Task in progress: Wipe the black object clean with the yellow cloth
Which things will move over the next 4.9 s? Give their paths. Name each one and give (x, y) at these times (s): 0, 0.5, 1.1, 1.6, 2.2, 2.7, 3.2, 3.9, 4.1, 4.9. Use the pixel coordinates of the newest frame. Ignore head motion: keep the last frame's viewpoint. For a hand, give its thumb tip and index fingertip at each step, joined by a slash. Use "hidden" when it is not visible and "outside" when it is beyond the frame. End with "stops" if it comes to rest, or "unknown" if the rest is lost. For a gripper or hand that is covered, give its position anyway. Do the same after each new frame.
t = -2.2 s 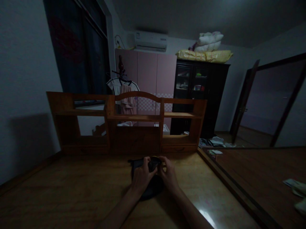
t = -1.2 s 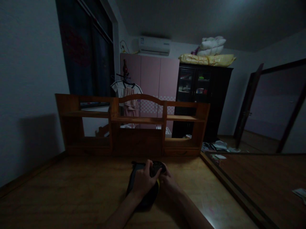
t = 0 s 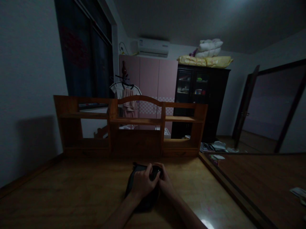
black computer mouse: (154, 173) (154, 174) (149, 168) (152, 172) (150, 170) (150, 171) (150, 171) (152, 172) (152, 171) (147, 169)
yellow and dark gray cloth: (151, 191) (151, 191) (152, 184) (151, 190) (151, 188) (151, 188) (151, 189) (152, 187) (153, 187) (152, 177)
left hand: (158, 173)/(153, 168) (158, 172)/(154, 168) (151, 164)/(146, 170) (156, 170)/(151, 171) (154, 168)/(149, 171) (155, 169)/(149, 171) (155, 169)/(149, 171) (156, 171)/(151, 170) (157, 169)/(152, 167) (149, 162)/(148, 168)
right hand: (155, 177)/(156, 165) (156, 176)/(155, 167) (159, 172)/(158, 167) (154, 177)/(156, 168) (155, 176)/(152, 170) stops

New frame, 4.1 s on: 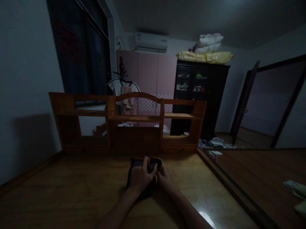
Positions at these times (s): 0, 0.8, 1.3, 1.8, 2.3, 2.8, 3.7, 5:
black computer mouse: (151, 167) (147, 165) (144, 162) (147, 162) (149, 163) (151, 165) (150, 165) (146, 165)
yellow and dark gray cloth: (152, 182) (151, 172) (151, 169) (153, 166) (154, 169) (155, 171) (155, 177) (154, 172)
left hand: (156, 165)/(151, 163) (148, 159)/(148, 164) (146, 157)/(146, 160) (150, 160)/(147, 158) (154, 161)/(149, 159) (156, 165)/(152, 160) (155, 163)/(152, 159) (147, 158)/(150, 163)
right hand: (156, 170)/(157, 161) (156, 165)/(159, 158) (157, 163)/(158, 166) (155, 166)/(156, 171) (159, 165)/(160, 162) (159, 167)/(156, 161) (158, 166)/(156, 168) (159, 161)/(157, 163)

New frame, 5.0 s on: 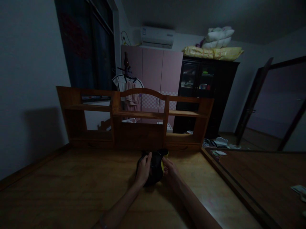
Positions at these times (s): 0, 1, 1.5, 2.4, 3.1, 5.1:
black computer mouse: (150, 162) (153, 161) (157, 161) stops
yellow and dark gray cloth: (158, 169) (159, 170) (162, 171) (161, 174) stops
left hand: (151, 154)/(154, 159) (157, 157)/(154, 164) (163, 161)/(159, 162) (165, 164)/(160, 164) (162, 161)/(158, 163) (161, 162)/(158, 163)
right hand: (163, 158)/(161, 159) (164, 161)/(160, 159) (168, 163)/(167, 159) (161, 169)/(163, 158) (165, 165)/(163, 158) (164, 165)/(165, 156)

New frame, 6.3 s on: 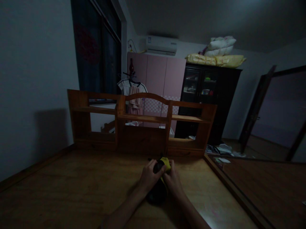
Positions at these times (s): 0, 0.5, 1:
left hand: (165, 166)/(160, 168) (154, 158)/(156, 164) (155, 159)/(157, 163)
right hand: (164, 171)/(166, 164) (168, 162)/(164, 163) (163, 166)/(166, 155)

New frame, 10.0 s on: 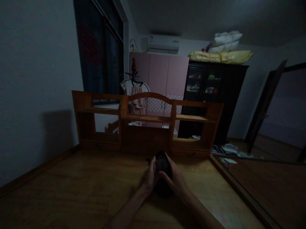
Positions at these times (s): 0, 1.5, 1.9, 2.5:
left hand: (156, 159)/(163, 159) (147, 157)/(152, 158) (153, 157)/(156, 158) (154, 158)/(153, 157)
right hand: (163, 172)/(167, 154) (161, 173)/(159, 160) (164, 170)/(163, 156) (166, 173)/(163, 158)

